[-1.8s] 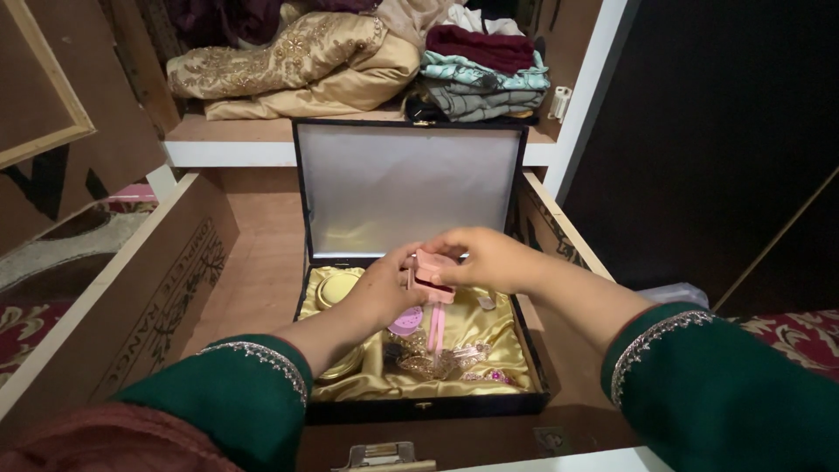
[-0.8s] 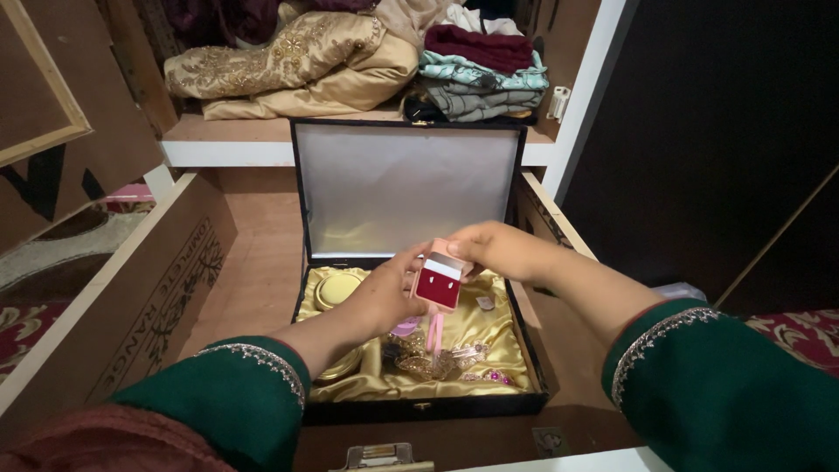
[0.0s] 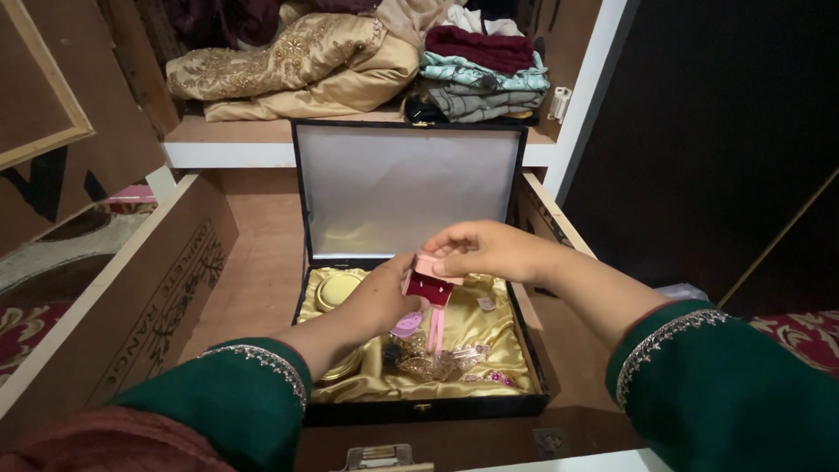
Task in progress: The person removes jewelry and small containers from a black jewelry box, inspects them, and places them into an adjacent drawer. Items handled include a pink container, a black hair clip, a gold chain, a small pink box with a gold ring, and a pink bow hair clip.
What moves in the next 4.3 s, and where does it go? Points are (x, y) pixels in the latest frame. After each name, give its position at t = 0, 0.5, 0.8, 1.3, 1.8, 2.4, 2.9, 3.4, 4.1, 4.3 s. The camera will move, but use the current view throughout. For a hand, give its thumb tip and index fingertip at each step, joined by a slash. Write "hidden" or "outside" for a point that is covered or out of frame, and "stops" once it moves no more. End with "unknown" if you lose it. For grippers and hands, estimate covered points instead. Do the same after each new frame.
small pink hinged jewelry box: (433, 281) (434, 280) (434, 282) (442, 281) (441, 254) (427, 253) (427, 258) (421, 259) (430, 280) (431, 281)
gold chain necklace with round pendant: hidden hidden hidden hidden hidden hidden (432, 269) (431, 269) (437, 247) (440, 232)
left hand: (423, 311)/(422, 267) (424, 312)/(424, 265) (422, 311)/(426, 263) (427, 318)/(431, 271) (442, 290)/(417, 236) (426, 265)/(419, 195) (420, 279)/(417, 204) (419, 282)/(416, 218) (422, 298)/(407, 245) (424, 297)/(408, 246)
right hand: (438, 273)/(428, 253) (440, 264)/(433, 251) (438, 283)/(430, 257) (452, 281)/(436, 259) (459, 223)/(449, 227) (451, 256)/(437, 251) (447, 263)/(442, 249) (437, 274)/(438, 256) (440, 240)/(440, 238) (442, 221)/(441, 218)

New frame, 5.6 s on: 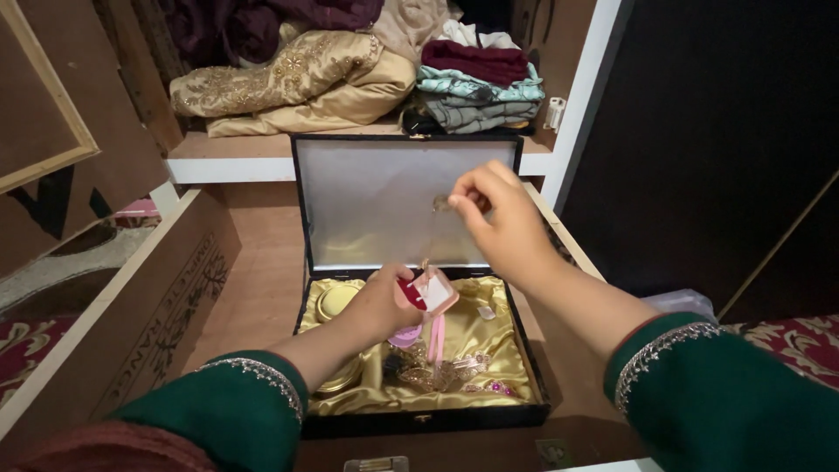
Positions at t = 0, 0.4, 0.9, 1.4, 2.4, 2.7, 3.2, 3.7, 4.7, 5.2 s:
small pink hinged jewelry box: (427, 291) (427, 329) (426, 339) stops
gold chain necklace with round pendant: (439, 212) (443, 243) (444, 256) (450, 251) (453, 248) (455, 249) (450, 256) (445, 263) (470, 234) (473, 223)
left hand: (427, 321)/(411, 281) (429, 360)/(414, 322) (427, 322)/(431, 292) (440, 293)/(458, 303) (418, 276)/(434, 278) (425, 280)/(436, 277) (425, 285)/(435, 284) (422, 266)/(429, 264) (404, 271)/(401, 269) (399, 305)/(396, 307)
right hand: (451, 199)/(455, 202) (460, 214)/(458, 214) (451, 231)/(449, 233) (460, 228)/(455, 233) (463, 226)/(457, 227) (462, 219)/(456, 222) (453, 228)/(447, 224) (447, 264)/(437, 246) (468, 243)/(468, 226) (484, 211)/(472, 196)

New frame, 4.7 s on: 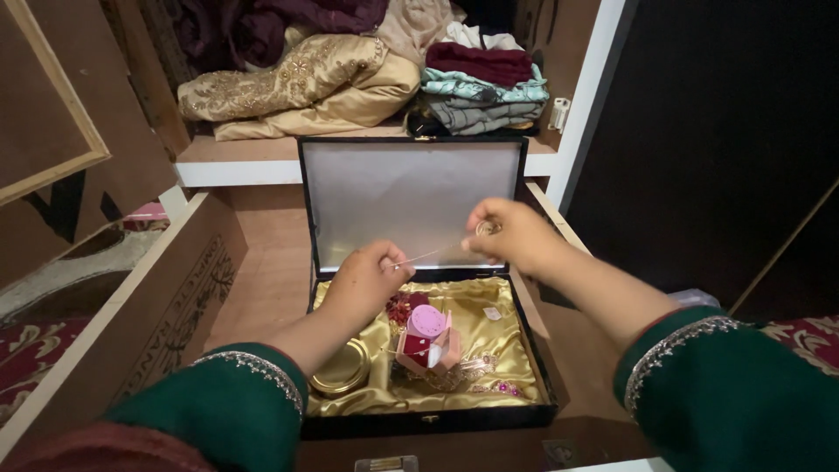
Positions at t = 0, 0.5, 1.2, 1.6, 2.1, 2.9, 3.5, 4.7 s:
gold chain necklace with round pendant: (472, 237) (476, 226) (448, 216) (451, 213) (458, 211) (498, 203) (503, 202) (515, 208)
left hand: (407, 275)/(403, 273) (402, 309)/(399, 311) (434, 270)/(458, 256) (437, 272)/(461, 268) (445, 274)/(472, 274) (457, 312)/(467, 337) (436, 331)/(457, 342) (427, 289)/(439, 282)
right hand: (470, 246)/(470, 230) (486, 214)/(474, 199) (458, 204)/(443, 172) (464, 193)/(453, 158) (470, 190)/(462, 150) (523, 168)/(522, 143) (531, 163)/(533, 140) (553, 169)/(553, 150)

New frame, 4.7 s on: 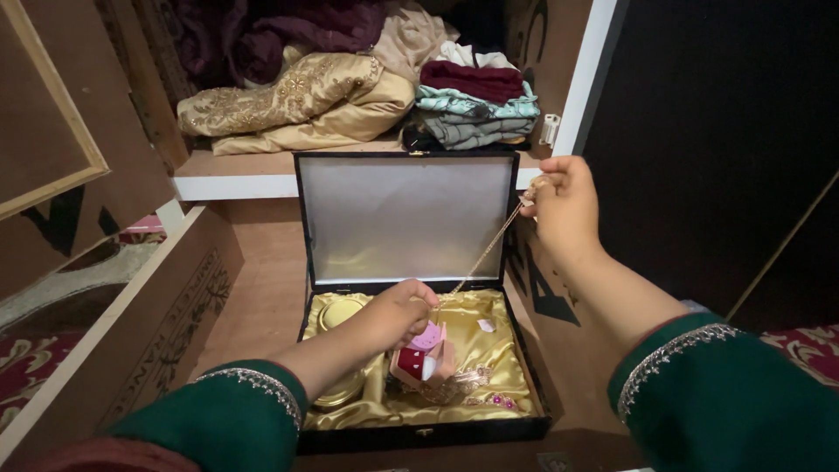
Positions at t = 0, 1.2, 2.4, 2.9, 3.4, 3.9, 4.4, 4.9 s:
gold chain necklace with round pendant: (509, 223) (447, 293) (450, 312) (448, 307) (452, 311) stops
left hand: (422, 304)/(434, 297) (422, 297)/(439, 298) (430, 314)/(437, 309) (431, 314)/(445, 320) (435, 313)/(441, 317) (427, 318)/(427, 305) (434, 319)/(434, 316) (429, 314)/(433, 315)
right hand: (546, 185)/(545, 166) (459, 283)/(447, 276) (451, 312)/(451, 310) (453, 311)/(454, 309) (450, 316)/(453, 314) (452, 312)/(454, 312) stops

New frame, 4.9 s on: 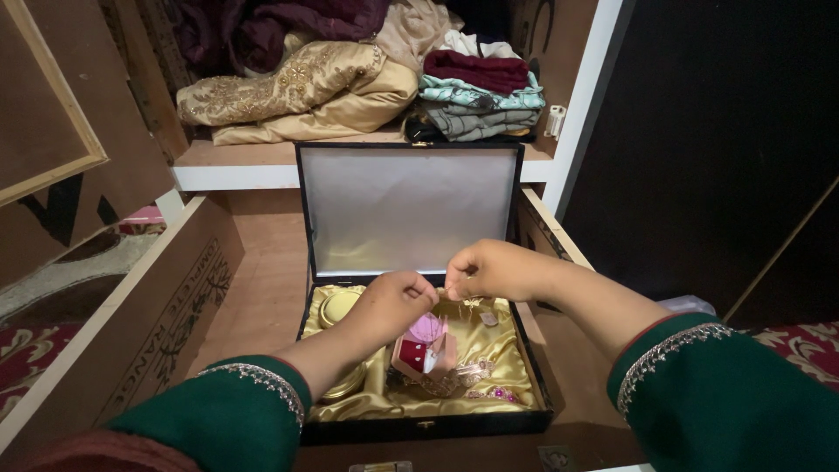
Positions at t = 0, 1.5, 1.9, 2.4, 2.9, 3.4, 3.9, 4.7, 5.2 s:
gold chain necklace with round pendant: (456, 302) (456, 282) (454, 257) (457, 248) (464, 256) (499, 250) (460, 245) (468, 248) (470, 253)
left hand: (430, 304)/(435, 306) (434, 308)/(439, 283) (432, 304)/(453, 309) (439, 315)/(460, 330) (416, 313)/(434, 326) (377, 287)/(391, 298) (404, 301)/(398, 290) (452, 297)/(492, 296) (451, 292)/(490, 293)
right hand: (454, 297)/(455, 298) (446, 276)/(444, 274) (450, 243)/(446, 240) (460, 230)/(457, 227) (465, 239)/(464, 239) (496, 239)/(495, 224) (458, 232)/(451, 228) (468, 216)/(462, 217) (472, 225)/(466, 224)

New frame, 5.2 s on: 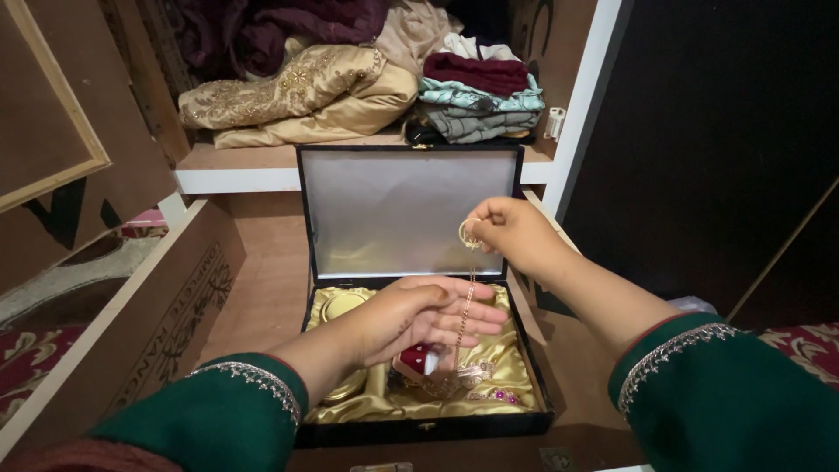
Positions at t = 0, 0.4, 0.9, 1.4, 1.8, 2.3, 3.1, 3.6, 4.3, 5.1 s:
gold chain necklace with round pendant: (471, 256) (472, 271) (445, 298) (431, 292) (431, 297) (425, 300) (427, 303) (464, 249) (449, 253) (432, 272)
left hand: (451, 294)/(490, 295) (431, 268)/(446, 273) (426, 247)/(446, 251) (425, 252)/(448, 242) (416, 244)/(441, 230) (397, 227)/(422, 209) (400, 222)/(432, 222) (422, 238)/(448, 266) (405, 251)/(435, 280) (405, 232)/(436, 242)
right hand: (471, 228)/(466, 227) (478, 256)/(474, 249) (457, 297)/(447, 297) (446, 316)/(418, 302) (447, 310)/(412, 307) (438, 319)/(414, 323) (434, 318)/(424, 326) (478, 239)/(466, 232) (457, 242)/(437, 237) (442, 271)/(441, 253)

